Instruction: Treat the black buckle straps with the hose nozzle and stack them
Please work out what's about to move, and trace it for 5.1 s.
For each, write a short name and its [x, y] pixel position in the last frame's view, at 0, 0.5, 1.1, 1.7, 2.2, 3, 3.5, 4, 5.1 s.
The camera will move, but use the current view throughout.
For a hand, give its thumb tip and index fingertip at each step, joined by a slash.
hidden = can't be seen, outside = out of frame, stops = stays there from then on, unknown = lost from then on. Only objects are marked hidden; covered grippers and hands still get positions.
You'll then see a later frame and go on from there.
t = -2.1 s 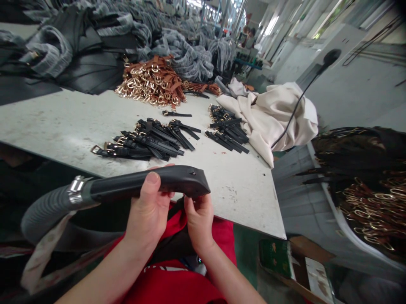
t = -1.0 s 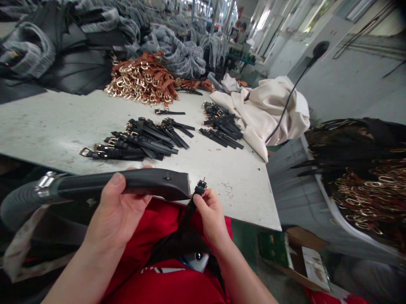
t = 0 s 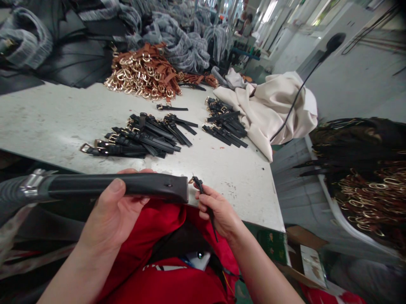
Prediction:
black hose nozzle: [121, 185] [116, 185] [123, 181] [134, 175] [175, 155] [187, 156] [181, 145] [195, 152] [156, 148]
black buckle strap: [207, 205] [206, 185] [210, 179] [207, 178] [209, 176] [211, 175] [208, 174] [214, 174] [202, 175]
left hand: [126, 177]/[134, 171] [123, 178]/[131, 172] [131, 174]/[136, 170] [157, 179]/[151, 168] [196, 163]/[188, 153] [202, 166]/[196, 155] [204, 159]/[197, 151] [207, 162]/[201, 152] [178, 157]/[171, 149]
right hand: [197, 195]/[196, 190] [201, 182]/[200, 189] [201, 180]/[193, 174] [211, 178]/[207, 173] [208, 176]/[204, 173] [209, 176]/[205, 173] [210, 175]/[207, 169] [212, 175]/[208, 168] [211, 175]/[203, 172]

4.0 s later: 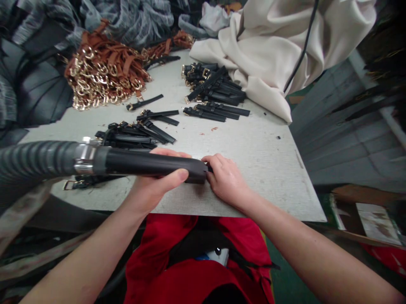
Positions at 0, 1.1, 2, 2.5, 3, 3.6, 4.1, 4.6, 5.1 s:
black hose nozzle: [155, 165] [90, 186] [120, 182] [155, 168] [159, 171] [162, 179] [138, 183] [144, 181] [150, 165]
black buckle strap: [209, 168] [195, 173] [198, 173] [207, 166] [208, 163] [212, 168] [206, 169] [210, 169] [211, 166]
left hand: [177, 171]/[168, 159] [132, 182]/[125, 172] [146, 180]/[141, 167] [179, 171]/[170, 160] [173, 168]/[164, 160] [176, 175]/[168, 166] [160, 177]/[156, 168] [148, 171]/[149, 165] [153, 158]/[154, 156]
right hand: [207, 171]/[200, 163] [205, 171]/[197, 170] [204, 171]/[198, 169] [208, 168]/[201, 162] [211, 165]/[201, 158] [214, 164]/[205, 150] [213, 164]/[205, 160] [216, 165]/[206, 164] [217, 163]/[214, 167]

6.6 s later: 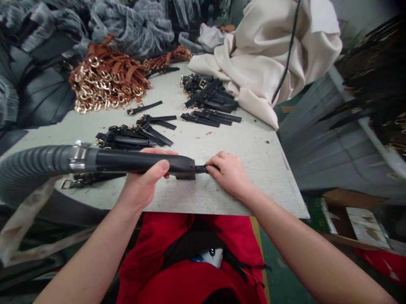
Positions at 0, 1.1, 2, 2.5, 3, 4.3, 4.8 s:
black hose nozzle: [146, 163] [100, 195] [114, 208] [103, 216] [90, 230] [86, 244] [78, 260]
black buckle strap: [204, 169] [201, 167] [206, 184] [205, 184] [205, 182] [201, 204] [191, 217]
left hand: [177, 162]/[171, 155] [113, 184]/[116, 179] [143, 202]/[142, 192] [117, 207]/[123, 197] [109, 220]/[114, 210] [95, 241]/[111, 222] [93, 260]/[116, 233]
right hand: [209, 167]/[208, 169] [208, 169]/[206, 164] [209, 185]/[206, 181] [209, 186]/[207, 177] [216, 186]/[216, 185] [179, 199]/[185, 188] [168, 202]/[179, 195]

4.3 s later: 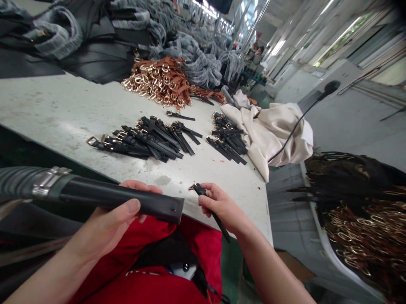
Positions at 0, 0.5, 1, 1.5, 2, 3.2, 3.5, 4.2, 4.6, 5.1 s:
black hose nozzle: [126, 199] [125, 209] [137, 221] [148, 231] [148, 231] [116, 207] [106, 206] [128, 201] [106, 188] [127, 198]
black buckle strap: [211, 209] [204, 216] [205, 220] [198, 218] [194, 218] [200, 216] [199, 221] [193, 229] stops
left hand: [140, 200]/[143, 191] [146, 212]/[151, 202] unknown
right hand: [197, 198]/[199, 192] [194, 195]/[194, 196] [198, 198]/[187, 192] [187, 207]/[179, 197] [180, 206]/[181, 200] [194, 199]/[190, 188] [188, 204]/[189, 188] [183, 225]/[182, 196] [187, 217]/[192, 188] [182, 225]/[187, 191]

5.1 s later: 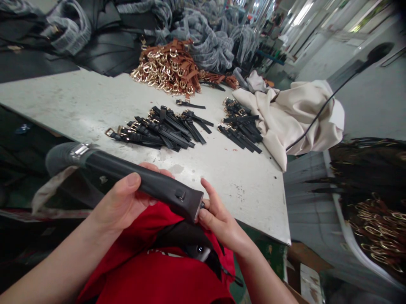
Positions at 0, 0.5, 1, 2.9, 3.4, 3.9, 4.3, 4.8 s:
black hose nozzle: [147, 182] [131, 173] [158, 184] hidden hidden hidden [170, 173] [215, 164]
black buckle strap: [208, 215] [217, 211] hidden [232, 128] hidden hidden hidden hidden
black buckle strap: [200, 119] [200, 119] [200, 119] [200, 119] [199, 118] [214, 167] [219, 178] [237, 187]
left hand: [147, 178]/[160, 170] [118, 162]/[135, 159] [154, 178]/[170, 173] unknown
right hand: [197, 210]/[200, 179] [213, 196]/[215, 171] [204, 206]/[203, 179] [238, 136]/[237, 126] [206, 131]/[206, 130] [233, 178]/[233, 180] [238, 194]/[235, 188] [237, 191]/[233, 189]

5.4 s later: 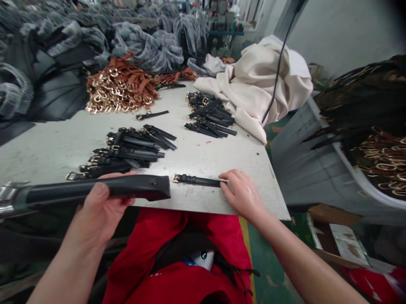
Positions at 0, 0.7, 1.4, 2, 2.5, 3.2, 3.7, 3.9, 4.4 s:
black hose nozzle: [101, 189] [160, 168] [155, 166] [160, 165] [150, 169] [149, 172] [151, 172] [148, 168] [127, 174]
left hand: [110, 179]/[119, 176] [175, 169]/[173, 164] [165, 164]/[166, 161] [177, 166]/[175, 162] [166, 170]/[165, 166] [164, 169]/[163, 165] [159, 171]/[159, 167] [162, 163]/[163, 162] [144, 168]/[146, 166]
right hand: [222, 182]/[216, 180] [207, 178]/[202, 180] [199, 181]/[196, 179] [201, 183]/[198, 181] [203, 182]/[197, 175] [204, 182]/[198, 178] stops

